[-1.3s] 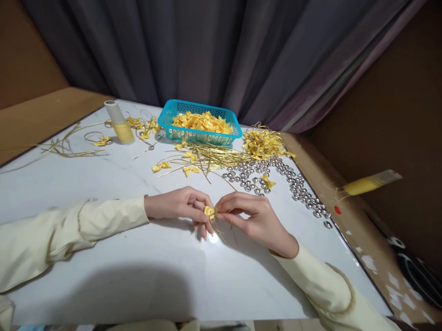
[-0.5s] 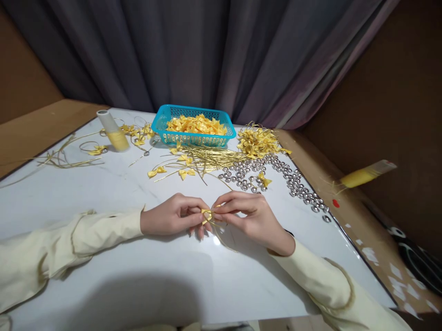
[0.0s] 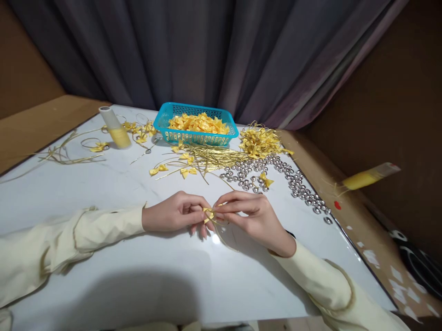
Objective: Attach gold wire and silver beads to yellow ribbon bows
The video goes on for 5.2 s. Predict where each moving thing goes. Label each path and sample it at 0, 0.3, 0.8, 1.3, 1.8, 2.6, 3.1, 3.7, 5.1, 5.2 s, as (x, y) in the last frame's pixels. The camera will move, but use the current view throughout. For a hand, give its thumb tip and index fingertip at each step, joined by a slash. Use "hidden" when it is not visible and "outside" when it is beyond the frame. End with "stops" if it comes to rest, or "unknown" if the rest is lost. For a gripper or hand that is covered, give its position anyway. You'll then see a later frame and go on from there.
left hand: (213, 215)/(213, 223) (213, 217)/(214, 225) (214, 217)/(214, 227) (217, 216)/(212, 225) (215, 218)/(208, 226) (214, 222)/(205, 226) (215, 223)/(204, 226) (214, 222)/(205, 227) (213, 220)/(208, 224) (212, 220)/(207, 224)
right hand: (219, 212)/(211, 215) (218, 213)/(210, 217) (218, 214)/(210, 220) (217, 215)/(212, 219) (219, 220)/(215, 215) (224, 221)/(225, 224) (218, 222)/(215, 222) (218, 223)/(208, 226) (219, 218)/(208, 225) (219, 218)/(208, 226)

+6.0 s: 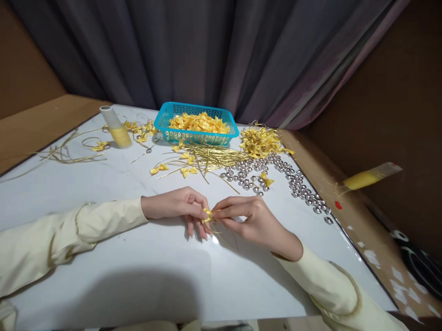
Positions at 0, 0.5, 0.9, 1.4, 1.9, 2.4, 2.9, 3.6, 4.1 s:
yellow ribbon bow with gold wire loop: (208, 215) (208, 216) (208, 216) (207, 213) (211, 211) (216, 202) (220, 200) (213, 208) (213, 214)
left hand: (214, 217)/(208, 222) (214, 218)/(207, 223) (213, 219)/(208, 222) (210, 219)/(209, 221) (217, 220)/(211, 221) (208, 206)/(212, 207) (202, 207)/(212, 208) (211, 214)/(212, 208) (214, 208)/(209, 225)
right hand: (220, 216)/(210, 225) (218, 215)/(207, 221) (218, 216)/(208, 222) (220, 213)/(209, 219) (222, 213)/(212, 218) (227, 208)/(219, 209) (232, 205)/(226, 206) (223, 213)/(217, 217) (222, 212)/(215, 218)

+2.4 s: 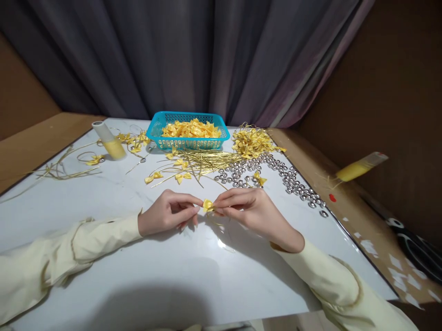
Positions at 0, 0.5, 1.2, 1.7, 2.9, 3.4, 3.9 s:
yellow ribbon bow with gold wire loop: (208, 205) (211, 203) (205, 211) (205, 216) (203, 214) (207, 212) (202, 215)
left hand: (200, 209)/(205, 210) (194, 211)/(205, 211) (204, 217)/(204, 212) (205, 211)/(203, 228) (207, 218)/(202, 231) (207, 213)/(201, 227) (208, 216)/(199, 226)
right hand: (218, 209)/(210, 211) (221, 206)/(216, 208) (214, 215)/(208, 219) (213, 214)/(207, 221) (208, 214)/(207, 217) (212, 216)/(208, 211) (210, 215)/(207, 216)

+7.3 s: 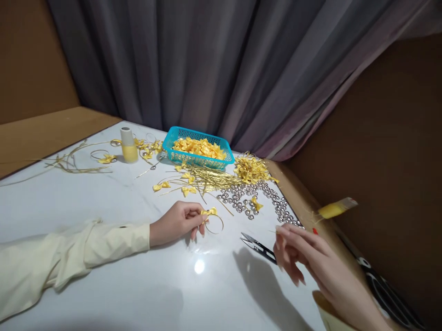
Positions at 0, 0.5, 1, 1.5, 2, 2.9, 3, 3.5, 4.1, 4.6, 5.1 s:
yellow ribbon bow with gold wire loop: (209, 214) (210, 220) (213, 225) (216, 247) (213, 245) (212, 244) (212, 244) (211, 247) (212, 247) (214, 249) (213, 251)
sewing needle with yellow thread: (282, 231) (335, 250) (326, 263) hidden hidden hidden hidden hidden hidden hidden hidden
left hand: (210, 216)/(203, 227) (211, 223)/(202, 233) (216, 229)/(204, 237) (217, 248)/(204, 256) (218, 248)/(205, 256) (218, 254)/(208, 260) (218, 253)/(208, 260) (213, 263)/(207, 260) (208, 252)/(210, 250) (215, 251)/(211, 257) (220, 248)/(213, 260)
right hand: (277, 230)/(281, 255) (331, 246)/(334, 232) (334, 249)/(332, 240) (238, 254)/(227, 235) (223, 251)/(215, 248) (224, 253)/(210, 253) stops

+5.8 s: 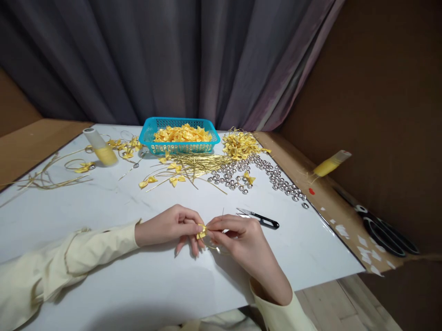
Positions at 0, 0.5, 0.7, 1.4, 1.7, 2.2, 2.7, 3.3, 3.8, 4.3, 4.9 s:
right hand: (212, 231)/(201, 236) (211, 230)/(202, 235) (210, 230)/(203, 235) (210, 229)/(204, 236) (209, 230)/(203, 237) (215, 226)/(210, 227) (214, 233)/(203, 234) (212, 232)/(201, 234) (212, 231)/(200, 237) (212, 231)/(201, 238) (215, 228)/(203, 235)

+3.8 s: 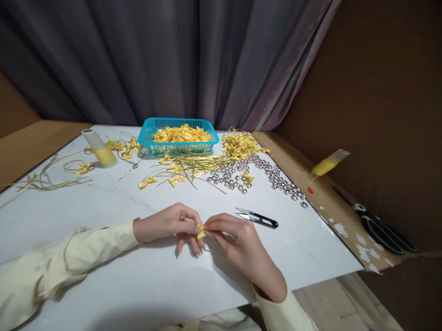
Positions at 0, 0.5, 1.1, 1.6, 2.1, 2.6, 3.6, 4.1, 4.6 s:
right hand: (211, 231)/(200, 237) (212, 231)/(200, 237) (214, 228)/(202, 234) (223, 221)/(218, 216) (211, 239)/(203, 238) (212, 237)/(202, 242) (213, 238)/(200, 241) (215, 238)/(196, 249) (217, 237)/(199, 246)

